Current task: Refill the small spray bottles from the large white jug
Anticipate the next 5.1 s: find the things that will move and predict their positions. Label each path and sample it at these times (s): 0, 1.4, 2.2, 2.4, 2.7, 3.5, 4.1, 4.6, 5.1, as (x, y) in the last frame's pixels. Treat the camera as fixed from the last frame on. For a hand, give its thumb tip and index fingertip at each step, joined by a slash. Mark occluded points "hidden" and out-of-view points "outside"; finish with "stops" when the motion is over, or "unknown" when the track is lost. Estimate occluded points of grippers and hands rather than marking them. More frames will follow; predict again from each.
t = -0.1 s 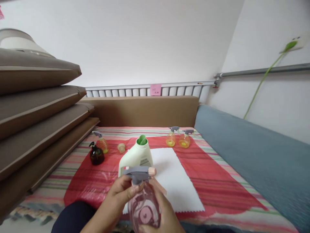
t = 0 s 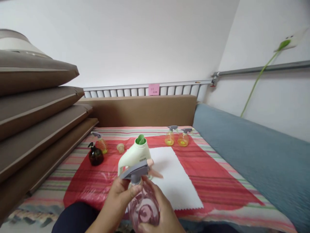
clear pink spray bottle body: (144, 208) (142, 212) (156, 197) (161, 180) (168, 154) (171, 134) (177, 133) (176, 132) (175, 131)
grey and peach trigger spray head with tube: (136, 172) (88, 161) (83, 152) (83, 151) (113, 155) (127, 148) (134, 145) stops
large white jug with green spout: (136, 159) (136, 159) (136, 159) (136, 159) (132, 161) (141, 160) (145, 159) stops
left hand: (142, 183)/(143, 175) (98, 166)/(102, 160) (86, 145)/(92, 138) (88, 145)/(87, 139) (122, 151)/(118, 147) (132, 150)/(132, 149) (138, 147)/(138, 148) stops
right hand: (142, 222)/(143, 177) (143, 228)/(143, 186) (155, 208)/(157, 181) unknown

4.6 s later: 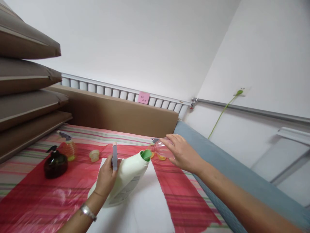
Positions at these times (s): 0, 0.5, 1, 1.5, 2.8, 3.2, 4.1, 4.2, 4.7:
clear pink spray bottle body: (164, 149) (163, 147) (164, 146) (163, 145) (144, 141) (144, 145) (116, 211) (117, 212) (117, 217)
grey and peach trigger spray head with tube: (115, 157) (115, 157) (115, 157) (115, 157) (96, 160) (92, 157) (38, 155) (29, 157) (38, 167)
large white jug with green spout: (126, 179) (126, 179) (126, 179) (126, 179) (117, 181) (114, 180) (116, 174) stops
left hand: (119, 160)/(118, 161) (119, 160)/(118, 160) (120, 160)/(118, 161) (119, 160)/(118, 160) (103, 163)/(103, 161) (100, 160)/(100, 156) (40, 161)/(58, 152) (32, 165)/(44, 147) (48, 177)/(66, 167)
right hand: (170, 154)/(161, 140) (170, 152)/(160, 139) (174, 149)/(160, 139) (173, 147)/(158, 139) (154, 145)/(139, 136) (152, 151)/(142, 136) (118, 230)/(121, 187) (118, 232)/(121, 188) outside/(121, 190)

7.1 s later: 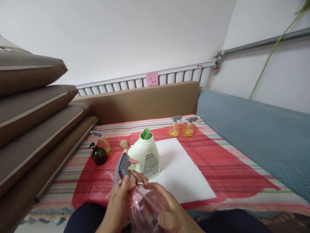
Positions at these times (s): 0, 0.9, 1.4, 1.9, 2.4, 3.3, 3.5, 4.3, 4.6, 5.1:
clear pink spray bottle body: (148, 210) (151, 208) (150, 203) (152, 208) (154, 209) (152, 209) (153, 208) (160, 210) (160, 212) (151, 189)
grey and peach trigger spray head with tube: (124, 167) (129, 164) (126, 162) (132, 159) (130, 161) (129, 160) (129, 159) (137, 162) (136, 165) (126, 161)
left hand: (130, 174)/(140, 184) (128, 172)/(141, 169) (131, 168)/(133, 172) (132, 169)/(133, 164) (137, 171)/(136, 165) (132, 169)/(134, 164) (134, 169)/(136, 164) (141, 173)/(144, 169) (142, 176)/(143, 170) (133, 169)/(132, 163)
right hand: (164, 222)/(145, 186) (160, 198)/(141, 186) (151, 211)/(147, 178) (155, 202)/(148, 181) (156, 209)/(148, 182) (153, 209)/(147, 182) (156, 202)/(147, 182) (168, 189)/(144, 202) (165, 187)/(141, 199) (169, 186)/(162, 177)

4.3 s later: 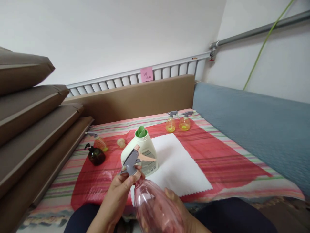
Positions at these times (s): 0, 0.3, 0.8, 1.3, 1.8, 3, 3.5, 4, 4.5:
clear pink spray bottle body: (157, 208) (156, 210) (148, 187) (150, 194) (149, 196) (147, 194) (145, 193) (147, 191) (145, 195)
grey and peach trigger spray head with tube: (132, 162) (131, 164) (121, 161) (118, 163) (117, 164) (117, 163) (116, 164) (116, 165) (114, 164)
left hand: (136, 173)/(140, 168) (137, 175)/(139, 169) (129, 169)/(128, 162) (126, 171)/(127, 164) (125, 173)/(126, 165) (125, 171)/(126, 165) (124, 171)/(125, 164) (123, 174)/(125, 166) (121, 171)/(123, 165)
right hand: (164, 187)/(140, 202) (161, 184)/(138, 198) (165, 183)/(159, 173) (164, 192)/(154, 179) (169, 182)/(151, 179) (165, 196)/(153, 179) (164, 195)/(155, 174) (165, 193)/(155, 177) (161, 199)/(153, 177)

